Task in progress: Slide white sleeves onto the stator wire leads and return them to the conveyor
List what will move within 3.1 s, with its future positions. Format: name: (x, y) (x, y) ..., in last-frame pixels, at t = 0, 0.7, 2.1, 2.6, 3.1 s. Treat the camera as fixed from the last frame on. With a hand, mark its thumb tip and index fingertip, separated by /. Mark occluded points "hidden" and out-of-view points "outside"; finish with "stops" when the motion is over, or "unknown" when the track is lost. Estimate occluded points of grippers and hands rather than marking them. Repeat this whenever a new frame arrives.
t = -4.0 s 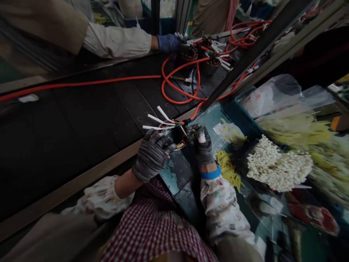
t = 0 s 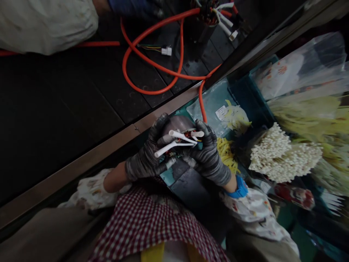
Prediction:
small white glue bottle: (258, 192) (258, 192) (258, 192) (255, 194) (201, 174)
left hand: (172, 154)/(184, 136) (182, 156)/(180, 130) unknown
right hand: (178, 149)/(192, 124) (180, 150)/(187, 129) (276, 207)/(277, 205) (256, 186)/(254, 188) (199, 178)/(202, 170)

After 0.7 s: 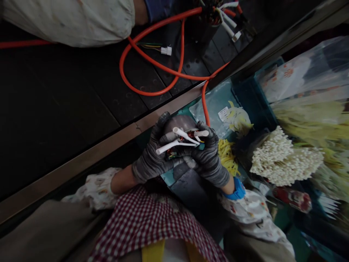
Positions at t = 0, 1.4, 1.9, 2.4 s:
small white glue bottle: (257, 193) (257, 193) (253, 195) (202, 175)
right hand: (181, 150)/(189, 129) (275, 209)/(276, 207) (255, 187)/(252, 189) (200, 178)/(202, 171)

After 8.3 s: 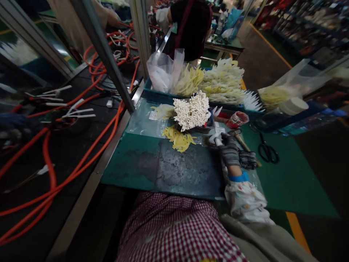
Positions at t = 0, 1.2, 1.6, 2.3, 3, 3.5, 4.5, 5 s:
small white glue bottle: (217, 133) (201, 151) (185, 154) (191, 155) (199, 155) (198, 152) (202, 156) (202, 162)
dark stained glove rag: (248, 160) (248, 160) (249, 159) (243, 155) (209, 144) (205, 145) (206, 149) (210, 151)
right hand: (215, 136)/(219, 135) (200, 151)/(200, 147) (245, 162)/(241, 155) (248, 154)/(252, 150) (212, 150)/(215, 147) (208, 149)/(209, 146) (213, 148)/(212, 148) (213, 154)/(213, 152)

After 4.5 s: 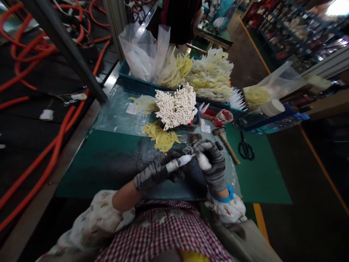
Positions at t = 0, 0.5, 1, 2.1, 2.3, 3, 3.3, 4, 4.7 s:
small white glue bottle: (185, 159) (185, 166) (176, 159) (173, 162) (173, 163) (174, 163) (173, 164) (176, 154) (205, 138)
dark stained glove rag: (190, 151) (196, 154) (241, 137) (190, 160) (188, 160) (188, 158) (220, 140) (236, 148) (236, 148)
left hand: (184, 161)/(186, 164) (184, 164)/(184, 163) (183, 167)/(175, 157) (182, 169)/(173, 161) (181, 169)/(173, 161) (185, 169)/(171, 162) (183, 174)/(171, 162) (180, 157)/(175, 152) (151, 161)/(151, 156)
right hand: (197, 151)/(196, 151) (197, 158)/(196, 156) (239, 133)/(240, 138) (192, 169)/(192, 167) (191, 169)/(190, 167) (193, 161)/(192, 165) (220, 144)/(220, 142) (199, 154)/(200, 148) (204, 135)/(205, 133)

